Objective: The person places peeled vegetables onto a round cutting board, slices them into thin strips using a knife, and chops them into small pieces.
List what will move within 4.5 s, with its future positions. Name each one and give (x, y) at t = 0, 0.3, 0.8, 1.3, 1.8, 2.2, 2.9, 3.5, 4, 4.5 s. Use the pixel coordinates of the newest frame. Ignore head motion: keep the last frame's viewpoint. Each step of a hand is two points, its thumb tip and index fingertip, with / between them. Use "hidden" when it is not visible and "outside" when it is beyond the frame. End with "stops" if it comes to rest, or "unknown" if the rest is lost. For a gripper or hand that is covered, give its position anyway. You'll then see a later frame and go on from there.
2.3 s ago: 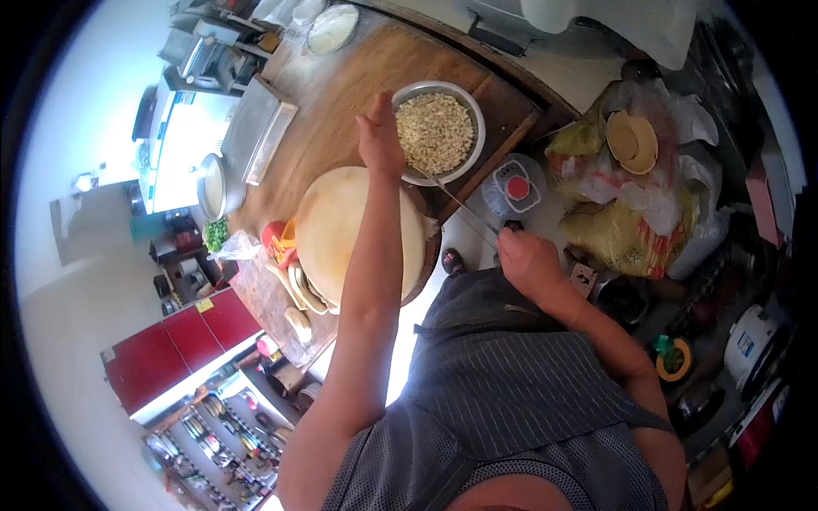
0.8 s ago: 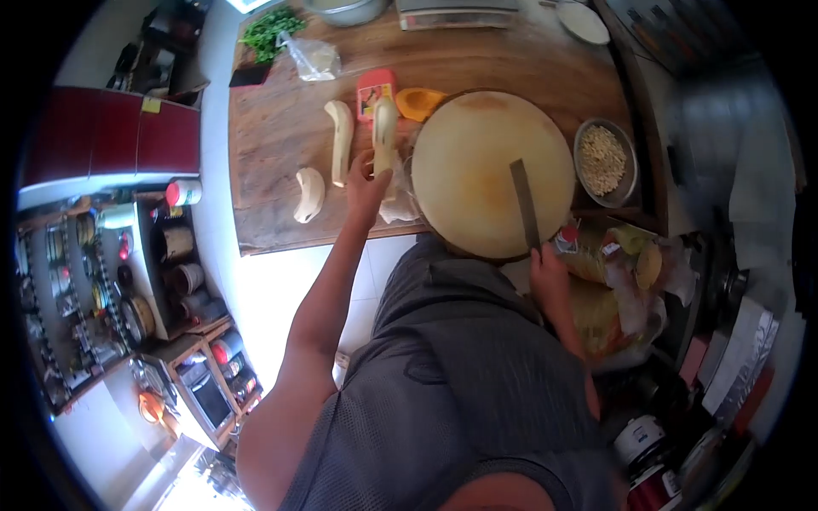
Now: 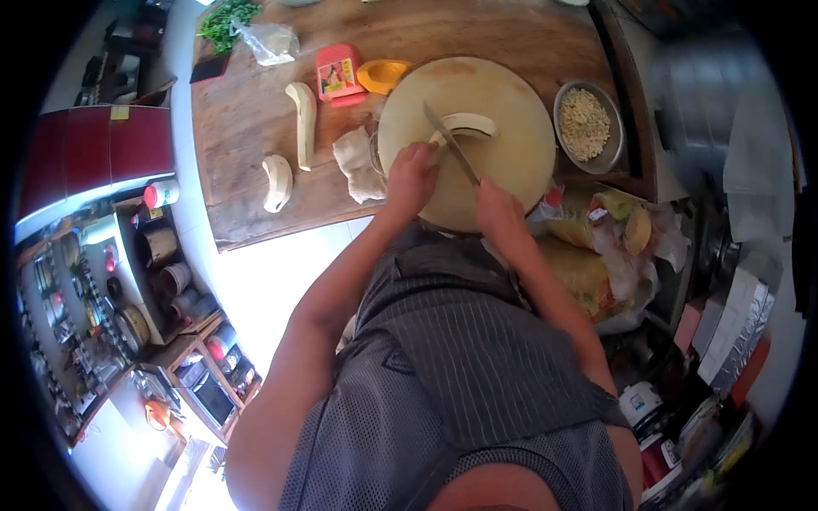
steel cleaver: (451, 143) (463, 166) (520, 201) (494, 155) (509, 180) (492, 156) (519, 167) (491, 183) (489, 199) (467, 162)
peeled eggplant: (465, 124) (468, 125) (479, 132) (478, 153) (479, 152) (475, 152) (470, 151) (458, 156) stops
short peeled eggplant piece: (435, 144) (338, 131) (321, 144) stops
left hand: (436, 170)/(435, 145) (349, 141)/(334, 128) (478, 124)/(487, 103) (471, 170)/(470, 150) (476, 175)/(492, 165) (475, 175)/(490, 165) (482, 160)/(467, 136) (461, 187)/(477, 179) stops
right hand: (480, 192)/(484, 194) (495, 212)/(499, 214) (534, 252)/(538, 258) (519, 198)/(523, 201) (535, 231)/(542, 237) (519, 201)/(524, 204) (539, 215)/(541, 216) (517, 233)/(522, 237) (513, 240)/(521, 245) (493, 212)/(499, 214)

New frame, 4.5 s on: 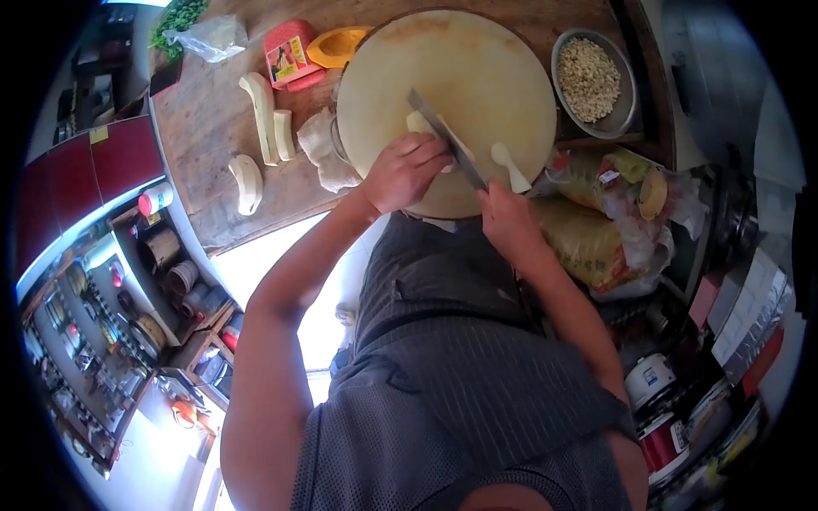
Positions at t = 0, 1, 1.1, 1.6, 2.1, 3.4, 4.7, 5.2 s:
steel cleaver: (446, 138) (464, 170) (448, 152) (477, 174) (433, 143) (489, 209) (509, 216) (479, 229)
peeled eggplant: (428, 135) (423, 137) (422, 138) (426, 133) (427, 133) (435, 136) (453, 145) (391, 103)
left hand: (435, 171)/(450, 161) (426, 175)/(441, 162) (429, 173)/(442, 163) (423, 175)/(441, 163) (426, 173)/(437, 162) (425, 171)/(436, 160) (429, 157)/(452, 128) (395, 121)/(390, 92)
right hand: (481, 197)/(490, 198) (498, 230)/(508, 231) (483, 205)/(493, 206) (509, 237)/(520, 240) (473, 198)/(484, 200) (528, 266)/(538, 265) (542, 274)/(552, 277) (522, 281)/(526, 283)

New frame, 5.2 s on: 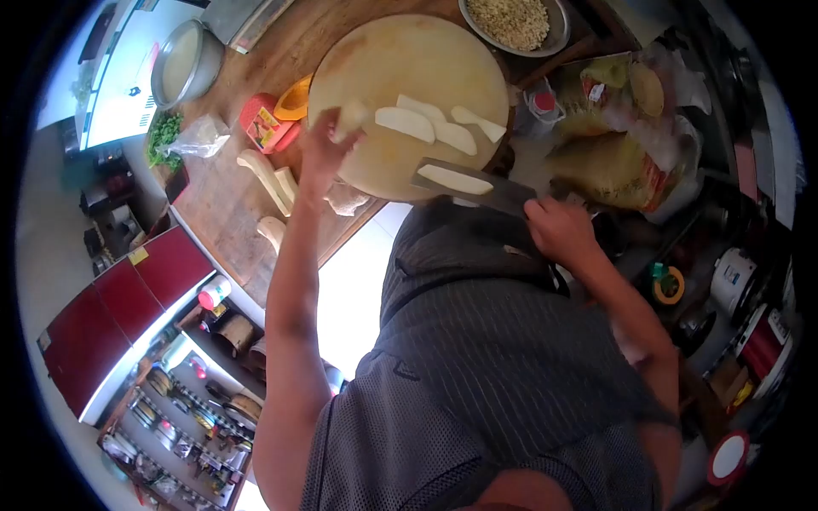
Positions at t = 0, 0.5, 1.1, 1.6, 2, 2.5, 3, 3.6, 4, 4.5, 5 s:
steel cleaver: (469, 187) (471, 194) (460, 195) (464, 195) (460, 192) (461, 191) (460, 191) (453, 140) (469, 160) (462, 167) (452, 157)
stack of pale eggplant slices: (422, 124) (422, 124) (423, 126) (444, 132) (423, 119) (369, 55) stops
left hand: (360, 134)/(346, 114) (430, 199)/(438, 183) (398, 132)/(399, 111) (444, 144)/(457, 125) (411, 133)/(417, 118) (389, 82)/(396, 71) (473, 125)/(477, 108) (403, 123)/(401, 119) (415, 154)/(422, 145) (423, 161)/(432, 151) (421, 162)/(429, 150)
right hand: (533, 215)/(538, 216) (509, 218)/(512, 216) (510, 225)/(512, 223) (512, 227)/(516, 224) (512, 225)/(516, 220) (513, 221)/(516, 218) (512, 223)/(516, 219) (483, 192)/(494, 197) (502, 209)/(514, 214) (497, 207)/(508, 208) (496, 200)/(504, 199)

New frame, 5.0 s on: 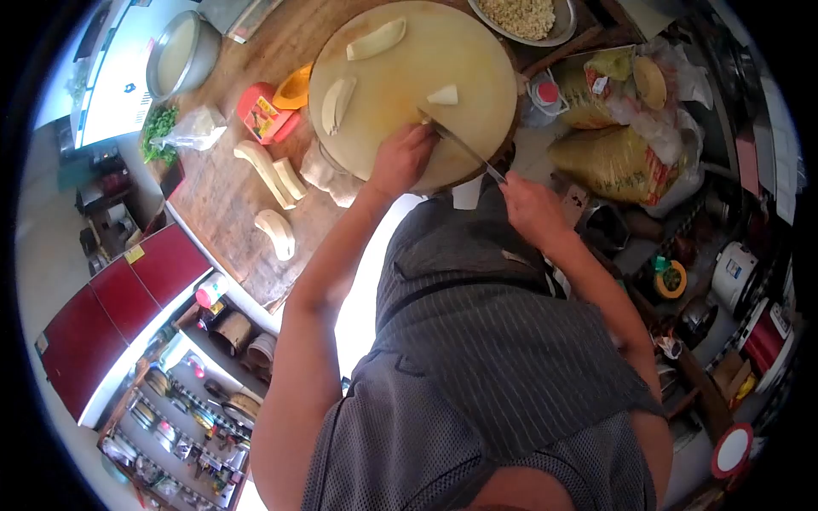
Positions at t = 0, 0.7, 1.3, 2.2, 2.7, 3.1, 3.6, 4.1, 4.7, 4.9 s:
steel cleaver: (460, 144) (461, 143) (469, 152) (460, 147) (463, 155) (460, 155) (452, 172) (463, 143) stops
peeled eggplant: (337, 105) (337, 105) (337, 105) (337, 105) (337, 105) (337, 105) (337, 105) (443, 132) stops
left hand: (427, 150)/(436, 137) (428, 153)/(436, 143) (425, 92)/(427, 80) (429, 158)/(443, 145) (428, 159)/(441, 146) (429, 161)/(440, 149) (307, 94)/(309, 81) (436, 153)/(424, 130) (435, 153)/(448, 144) (433, 152)/(447, 144)
right hand: (506, 189)/(514, 188) (507, 188)/(515, 188) (507, 197)/(517, 199) (506, 197)/(513, 197) (503, 202)/(512, 203) (498, 204)/(508, 206) (499, 208)/(508, 208) (496, 191)/(505, 194) (504, 192)/(511, 195) (506, 199)/(515, 204)

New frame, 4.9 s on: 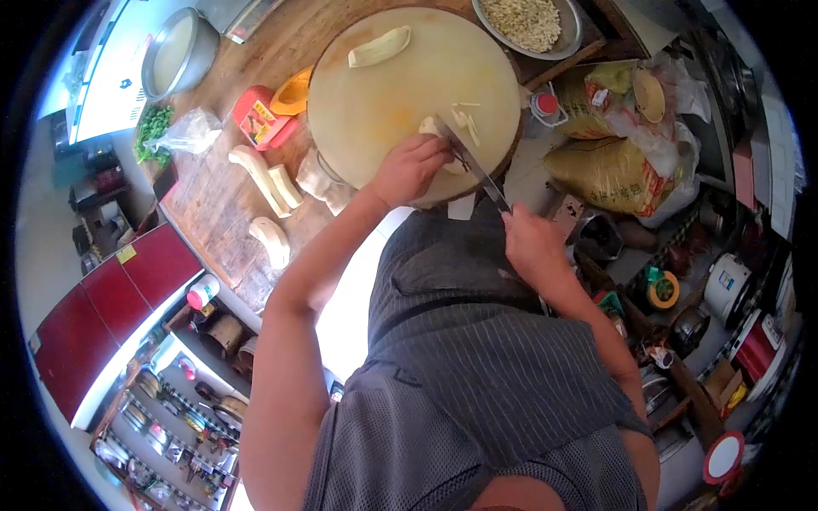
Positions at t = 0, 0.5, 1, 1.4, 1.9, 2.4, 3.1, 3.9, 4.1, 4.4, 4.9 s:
steel cleaver: (469, 161) (469, 154) (469, 157) (460, 158) (458, 162) (447, 148) (463, 139) (457, 136) (467, 149) (471, 150) (457, 161)
left hand: (435, 167)/(449, 159) (435, 169)/(448, 159) (431, 169)/(445, 157) (428, 172)/(441, 159) (426, 172)/(439, 159) (425, 173)/(435, 160) (432, 146)/(437, 133) (427, 144)/(434, 133) (425, 145)/(433, 133) (419, 149)/(425, 135) (426, 172)/(438, 158)
right hand: (507, 217)/(516, 222) (510, 211)/(521, 215) (510, 213)/(520, 215) (498, 208)/(509, 210) (495, 204)/(505, 205) (484, 195)/(493, 197) (498, 188)/(510, 190) (494, 185)/(504, 188) (502, 195)/(512, 197) (512, 206)/(523, 211) (500, 212)/(511, 216)

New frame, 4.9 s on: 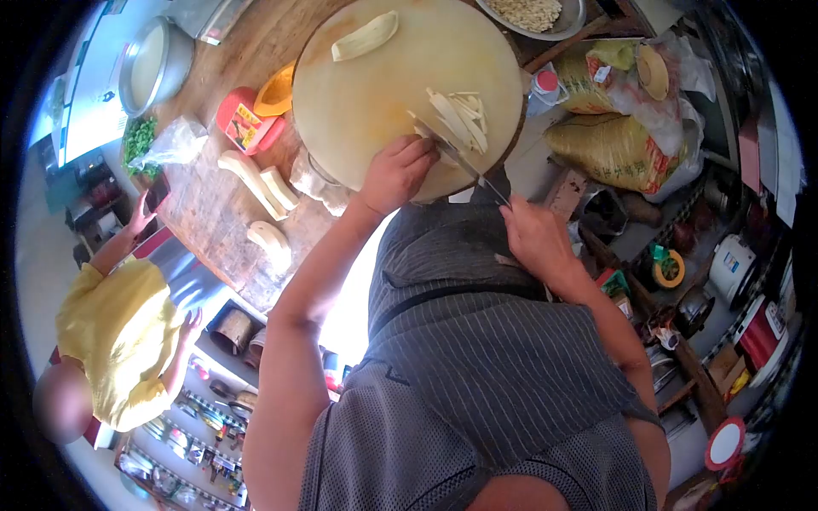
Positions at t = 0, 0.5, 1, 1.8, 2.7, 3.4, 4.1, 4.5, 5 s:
steel cleaver: (458, 157) (464, 155) (471, 159) (479, 148) (464, 151) (467, 157) (461, 151) (454, 154) (436, 143)
peeled eggplant: (435, 148) (438, 150) (437, 144) (465, 110) stops
stack of pale eggplant slices: (366, 37) (366, 37) (366, 37) (363, 92) (431, 136) stops
left hand: (424, 168)/(436, 153) (424, 169)/(434, 155) (425, 165)/(437, 153) (363, 108)/(363, 80) (430, 164)/(441, 151) (430, 166)/(440, 153) (427, 167)/(436, 153) stops
right hand: (505, 211)/(516, 214) (515, 209)/(526, 211) (506, 199)/(516, 201) (514, 190)/(520, 191) (504, 207)/(515, 209) (510, 212)/(518, 212) (507, 209)/(516, 210) (494, 204)/(503, 205) (482, 196)/(491, 194)

